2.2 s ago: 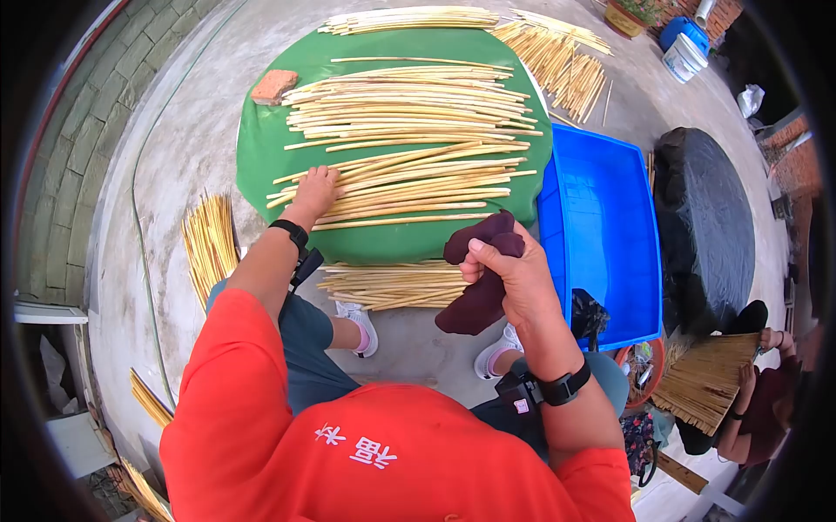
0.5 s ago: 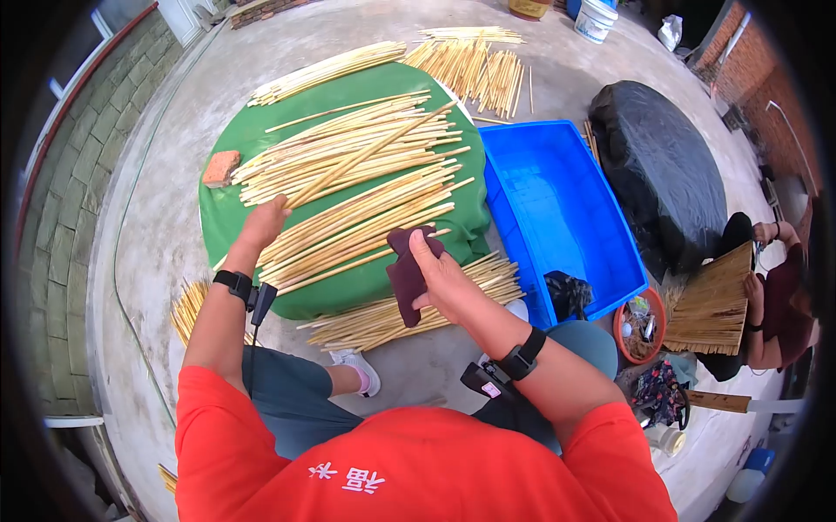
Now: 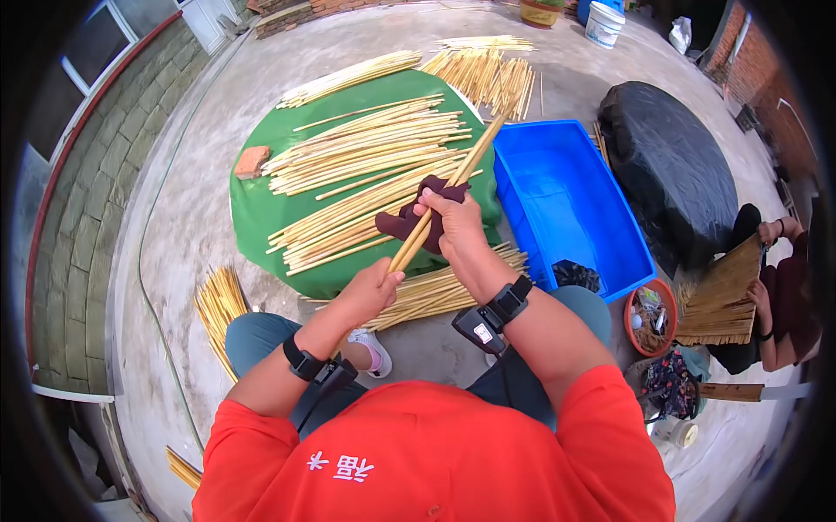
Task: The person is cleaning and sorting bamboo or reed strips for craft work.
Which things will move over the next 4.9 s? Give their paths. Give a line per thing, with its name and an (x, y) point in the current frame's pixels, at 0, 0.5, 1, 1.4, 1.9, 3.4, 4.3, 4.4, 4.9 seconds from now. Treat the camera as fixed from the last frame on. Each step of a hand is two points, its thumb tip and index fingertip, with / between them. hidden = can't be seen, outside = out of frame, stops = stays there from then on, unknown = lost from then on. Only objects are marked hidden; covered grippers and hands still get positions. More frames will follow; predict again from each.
dark maroon cloth: (425, 214) (509, 172) (452, 249) (493, 218) (477, 210) (414, 242) (450, 213) (472, 205) (548, 158)
pair of pale reed sticks: (421, 232) (302, 220) (456, 208) (443, 264) (314, 234) hidden hidden hidden hidden
pale reed stick: hidden hidden hidden hidden hidden (374, 183) (468, 199) (462, 215) (343, 187)
left hand: (401, 270)/(395, 277) (275, 305)/(285, 320) (441, 276)/(437, 269) (406, 312)/(401, 317) (316, 218)/(325, 221) (332, 198)/(332, 190) (415, 262)/(414, 278) (385, 287)/(383, 305) (270, 244)/(267, 253)
right hand: (426, 189)/(437, 184) (491, 143)/(479, 143) (449, 181)/(454, 186) (524, 142)/(517, 149) (487, 154)/(481, 155) (400, 250)/(408, 244) (451, 183)/(455, 182) (481, 162)/(485, 163) (543, 133)/(547, 133)

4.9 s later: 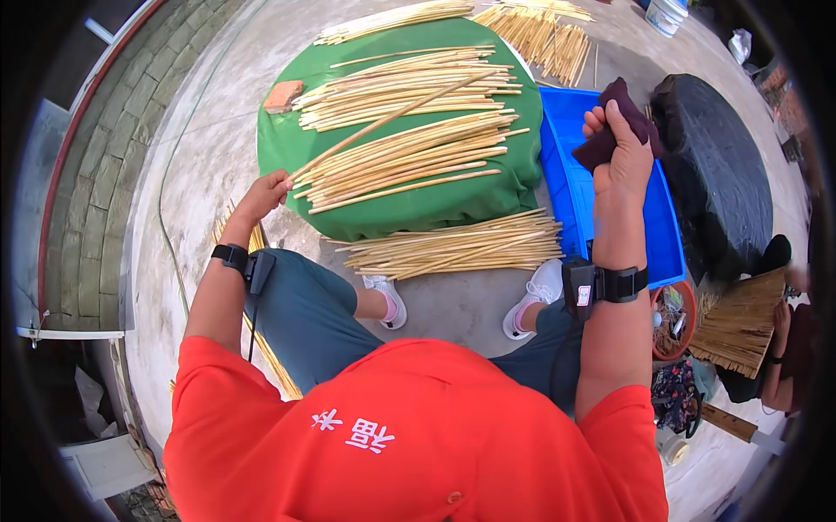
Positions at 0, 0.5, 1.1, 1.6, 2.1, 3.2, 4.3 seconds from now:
dark maroon cloth: (611, 128) (466, 199) (456, 198) (450, 194) (456, 167) (490, 205) (440, 226)
pair of pale reed sticks: hidden hidden hidden (399, 124) (453, 91) (531, 158) (410, 132)
left hand: (293, 180)/(289, 189) (343, 175)/(338, 170) (353, 134)/(353, 114) (351, 135)/(354, 128) (418, 138)/(413, 152) (451, 207)/(473, 175) (352, 159)/(356, 153)
right hand: (610, 100)/(614, 101) (448, 195)/(454, 185) (440, 217)/(448, 197) (433, 213)/(442, 196) (455, 145)/(448, 163) (508, 142)/(509, 143) (424, 239)/(429, 224)

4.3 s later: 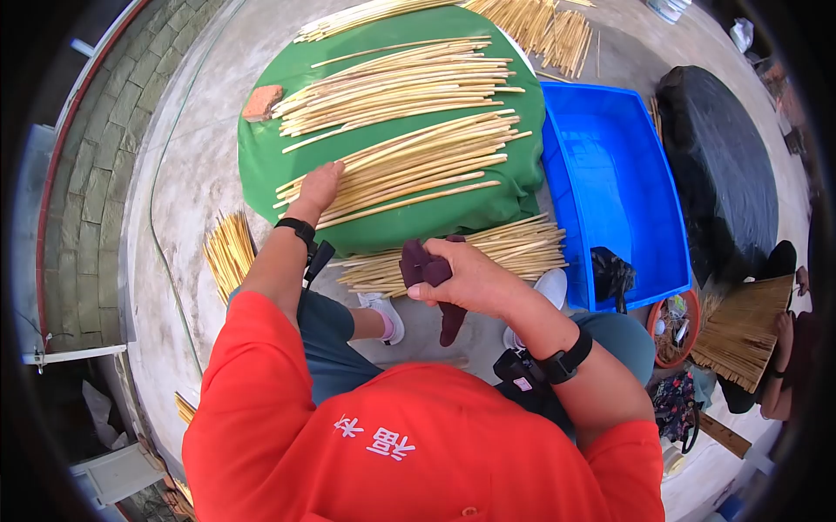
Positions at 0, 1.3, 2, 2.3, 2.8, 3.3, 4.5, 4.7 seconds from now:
dark maroon cloth: (431, 274) (433, 233) (434, 238) (434, 240) (436, 245) (434, 236) (651, 178) (530, 236)
pair of pale reed sticks: hidden (391, 123) (375, 134) (384, 133) (385, 133) (376, 119) (320, 129) (381, 142)
left hand: (336, 175)/(340, 168) (360, 131)/(357, 123) (308, 157)/(309, 152) (313, 154)/(316, 145) (316, 156)/(319, 149) (311, 143)/(310, 139) (234, 249)/(242, 263) (306, 190)/(297, 194)
right hand: (414, 292)/(420, 269) (414, 263)/(428, 237) unknown

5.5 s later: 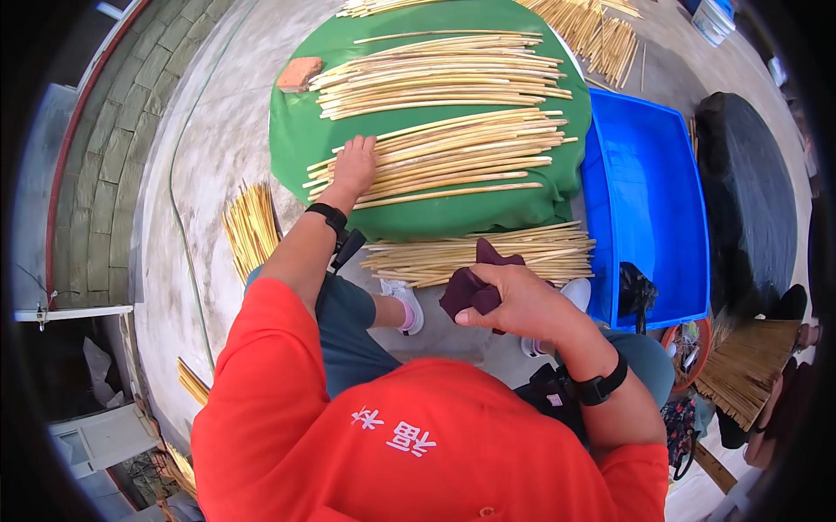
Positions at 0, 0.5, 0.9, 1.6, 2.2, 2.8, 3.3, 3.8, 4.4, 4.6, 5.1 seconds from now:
dark maroon cloth: (473, 287) (492, 257) (489, 249) (503, 236) (661, 223) (665, 232) (621, 218) (532, 223) (517, 205) (516, 209) (516, 215)
pair of pale reed sticks: hidden hidden (427, 107) (561, 173) (457, 167) (575, 195) (445, 130) hidden hidden hidden hidden
small bunch of pale reed sticks: hidden hidden hidden hidden hidden hidden hidden hidden (435, 106) (432, 108) (509, 66)
left hand: (377, 155)/(373, 137) (371, 116)/(375, 100) (370, 113)/(373, 105) (504, 211)/(494, 229) (327, 281)/(323, 288) (399, 198)/(396, 189) (378, 152)/(373, 146) (383, 137)/(379, 132) (367, 115)/(371, 106) (368, 118)/(370, 109) (438, 128)/(434, 127)
right hand: (463, 319)/(469, 289) (476, 287)/(490, 266) (471, 279)/(488, 262) (490, 204)/(482, 192) (731, 174)/(716, 168) (763, 203)/(753, 191) (638, 183)/(633, 170) (522, 216)/(525, 198) (508, 207)/(513, 195) (505, 210)/(510, 198) (522, 180)/(504, 175)

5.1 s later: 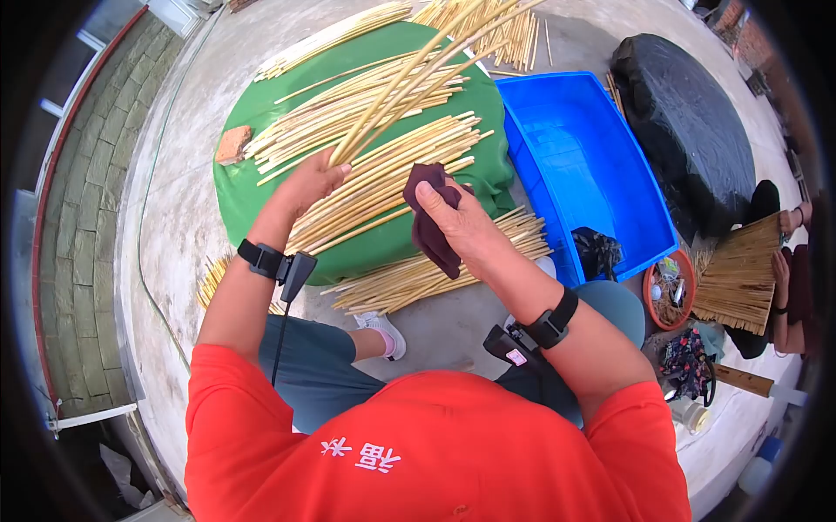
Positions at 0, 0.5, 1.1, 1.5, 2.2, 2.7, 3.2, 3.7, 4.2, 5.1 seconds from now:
dark maroon cloth: (431, 215) (519, 214) (442, 269) (465, 266) (596, 174) (449, 281) (421, 263) (426, 244) (426, 238) (441, 214)
small bunch of pale reed sticks: (398, 89) (480, 230) (477, 188) (489, 201) (303, 182) (367, 148) (356, 156) hidden hidden hidden
small bunch of pale reed sticks: hidden hidden hidden hidden hidden hidden hidden hidden (351, 140) (461, 183)
left hand: (353, 163)/(350, 164) (407, 332)/(397, 348) (401, 269)/(386, 257) (459, 295)/(455, 294) (243, 318)/(234, 311) (309, 204)/(294, 196) (309, 196)/(312, 178) (312, 161)/(307, 142) (306, 157)/(309, 150) (448, 232)/(447, 258)
right hand: (422, 183)/(414, 185) (528, 129)/(535, 129) (421, 215)/(432, 202) (455, 211)/(464, 199) (627, 110)/(626, 112) (418, 263)/(423, 245) (406, 277)/(412, 254) (410, 264)/(416, 244) (409, 259)/(418, 240) (448, 185)/(455, 173)

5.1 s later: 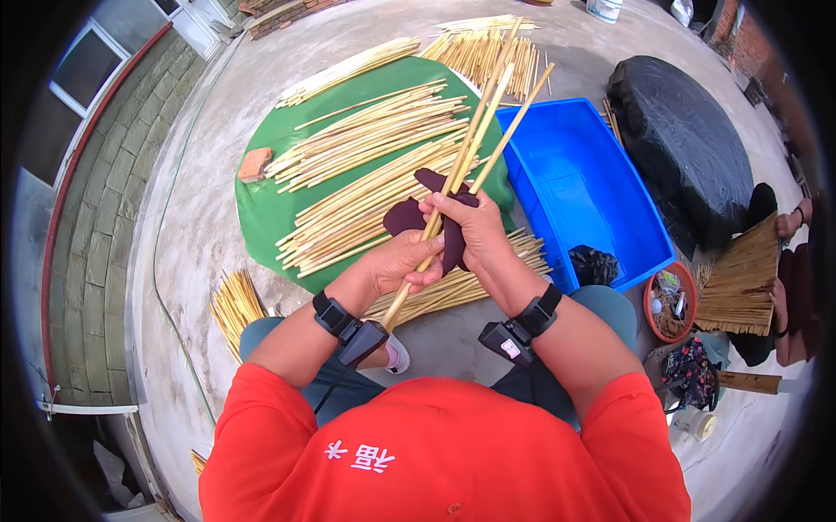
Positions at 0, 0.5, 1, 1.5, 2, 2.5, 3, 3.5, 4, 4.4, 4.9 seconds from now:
dark maroon cloth: (434, 215) (542, 212) (465, 254) (502, 230) (569, 162) (413, 283) (418, 252) (419, 245) (416, 233) (403, 238) (452, 255)
small bunch of pale reed sticks: (451, 189) (355, 220) (489, 184) (487, 224) (333, 186) (360, 162) hidden hidden hidden hidden hidden
small bunch of pale reed sticks: hidden hidden hidden hidden hidden hidden hidden (362, 165) (361, 155) (390, 125) (454, 179)
left hand: (441, 231)/(440, 254) (338, 325)/(338, 345) (458, 254)/(453, 232) (453, 290)/(448, 293) (290, 241)/(281, 234) (332, 196)/(325, 188) (334, 190)/(333, 183) (321, 183)/(324, 173) (324, 175)/(315, 170) (341, 179)/(331, 184) (429, 254)/(429, 271)
right hand: (438, 189)/(446, 182) (599, 118)/(583, 120) (462, 181)/(472, 169) (508, 152)/(514, 144) (572, 120)/(578, 111) (401, 261)/(402, 249) (405, 264)/(408, 248) (407, 258)/(410, 244) (408, 214)/(414, 210) (441, 162)/(426, 167) (428, 200)/(445, 181)

